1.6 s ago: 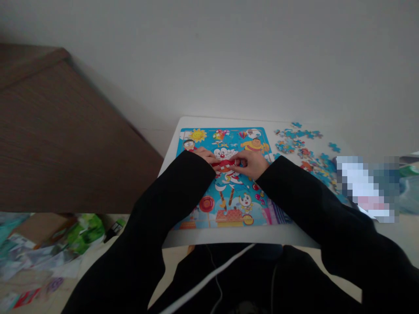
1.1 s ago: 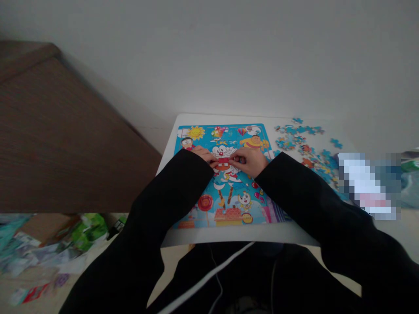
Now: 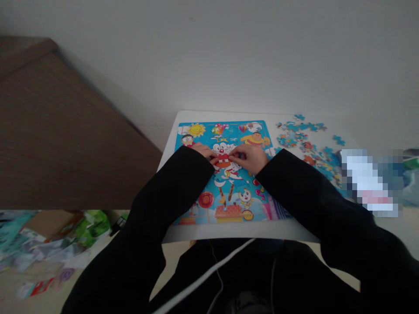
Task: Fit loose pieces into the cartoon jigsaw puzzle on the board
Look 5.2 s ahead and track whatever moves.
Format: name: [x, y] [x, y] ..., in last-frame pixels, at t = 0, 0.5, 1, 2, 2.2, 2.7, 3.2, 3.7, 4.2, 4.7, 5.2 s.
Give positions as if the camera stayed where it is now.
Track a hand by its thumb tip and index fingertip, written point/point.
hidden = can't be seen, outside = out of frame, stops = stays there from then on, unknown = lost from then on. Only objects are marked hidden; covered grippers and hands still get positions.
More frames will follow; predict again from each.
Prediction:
red and white jigsaw piece: [223, 160] [223, 159] [221, 161] [221, 159] [221, 160] [222, 159] [221, 159] [225, 159] [227, 161] [231, 153] [240, 161]
left hand: [220, 157]/[216, 157] [225, 164]/[216, 166] [218, 154]/[218, 153] [216, 156]/[218, 153] [217, 156]/[219, 155] [218, 157]/[220, 153] stops
right hand: [230, 158]/[229, 158] [229, 158]/[229, 156] [225, 164]/[220, 160] [226, 162]/[222, 158] [226, 161]/[223, 157] [226, 161]/[222, 157] [225, 161]/[223, 159] [224, 165]/[224, 157] [223, 167]/[224, 161] [234, 152]/[236, 153] [245, 167]/[241, 158]

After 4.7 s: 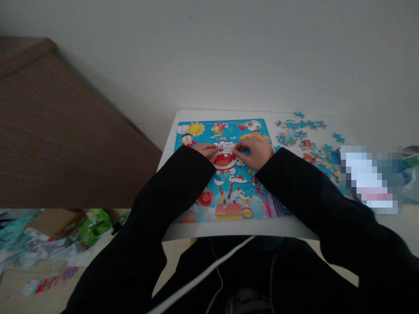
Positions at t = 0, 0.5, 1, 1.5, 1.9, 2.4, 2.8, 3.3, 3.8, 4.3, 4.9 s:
smartphone with lit screen: [365, 178] [365, 178] [365, 178] [365, 178] [366, 170] [369, 172] [372, 176] [377, 170] stops
red and white jigsaw piece: [230, 152] [239, 159] [239, 160] [231, 160] stops
left hand: [216, 155]/[219, 150] [216, 154]/[218, 149] [216, 154]/[218, 149] [213, 153]/[214, 146] [210, 150]/[212, 144] unknown
right hand: [233, 151]/[236, 151] [245, 165]/[240, 156] [244, 165]/[237, 156] [244, 178]/[233, 159] [345, 183]/[365, 157] [353, 186]/[391, 163] [356, 190]/[377, 164] [324, 161]/[317, 148] [323, 163]/[309, 153] [306, 167]/[299, 165] [296, 160]/[296, 153]

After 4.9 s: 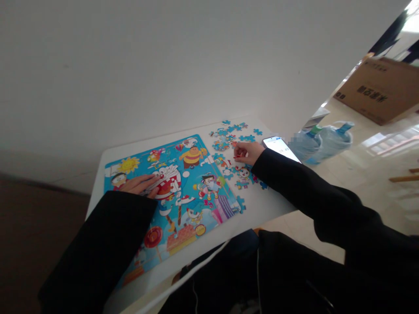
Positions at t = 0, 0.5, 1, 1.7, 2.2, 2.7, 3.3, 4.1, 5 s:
mostly red jigsaw piece: [239, 154] [228, 160] [237, 154] [240, 164] [240, 149] [187, 168] [183, 168] [189, 174] [191, 172]
left hand: [156, 186]/[157, 177] [157, 185]/[158, 177] [157, 185]/[158, 177] [157, 185]/[159, 177] [157, 185]/[159, 177] [158, 185]/[160, 177] [167, 198]/[165, 186] [166, 192]/[159, 184] [170, 202]/[164, 193]
right hand: [235, 161]/[233, 156] [228, 168]/[223, 158] [237, 158]/[234, 147] [241, 171]/[230, 160] [237, 158]/[232, 153] [182, 177]/[181, 172] [176, 175]/[173, 170] [185, 184]/[186, 182] [192, 180]/[184, 174]

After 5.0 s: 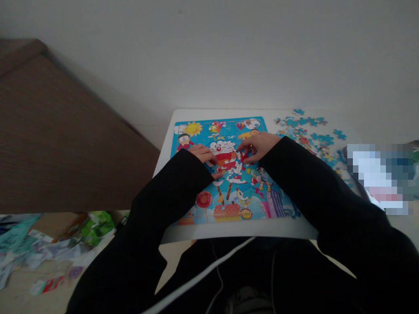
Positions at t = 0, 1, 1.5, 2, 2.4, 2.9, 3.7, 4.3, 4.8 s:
mostly red jigsaw piece: [244, 153] [225, 148] [223, 159] [227, 159] [226, 159] [224, 160] stops
left hand: [221, 174]/[216, 163] [217, 159]/[216, 148] [216, 165]/[211, 166] [221, 165]/[218, 161] [226, 175]/[228, 170] [219, 166]/[216, 159] stops
right hand: [244, 162]/[237, 153] [228, 146]/[225, 145] [227, 158]/[225, 156] [238, 157]/[236, 150] [239, 160]/[233, 151] [236, 162]/[234, 156] [225, 155]/[227, 153] [227, 154]/[227, 153] [227, 160]/[225, 155]

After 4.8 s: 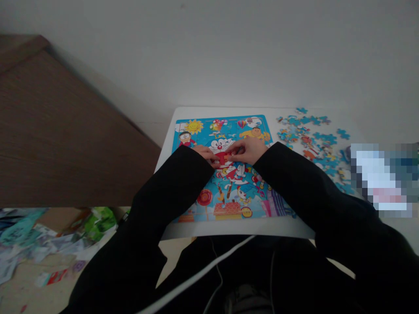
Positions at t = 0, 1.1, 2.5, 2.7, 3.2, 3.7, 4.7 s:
right hand: [228, 159]/[226, 154] [229, 163]/[226, 157] [225, 163]/[223, 154] [226, 168]/[226, 156] [229, 154]/[229, 151] [228, 154]/[228, 152] [231, 149]/[231, 148]

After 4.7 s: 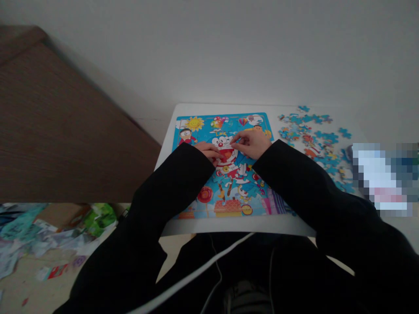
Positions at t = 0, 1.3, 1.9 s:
right hand: [232, 146]/[231, 145] [232, 153]/[232, 152] [233, 156]/[232, 152]

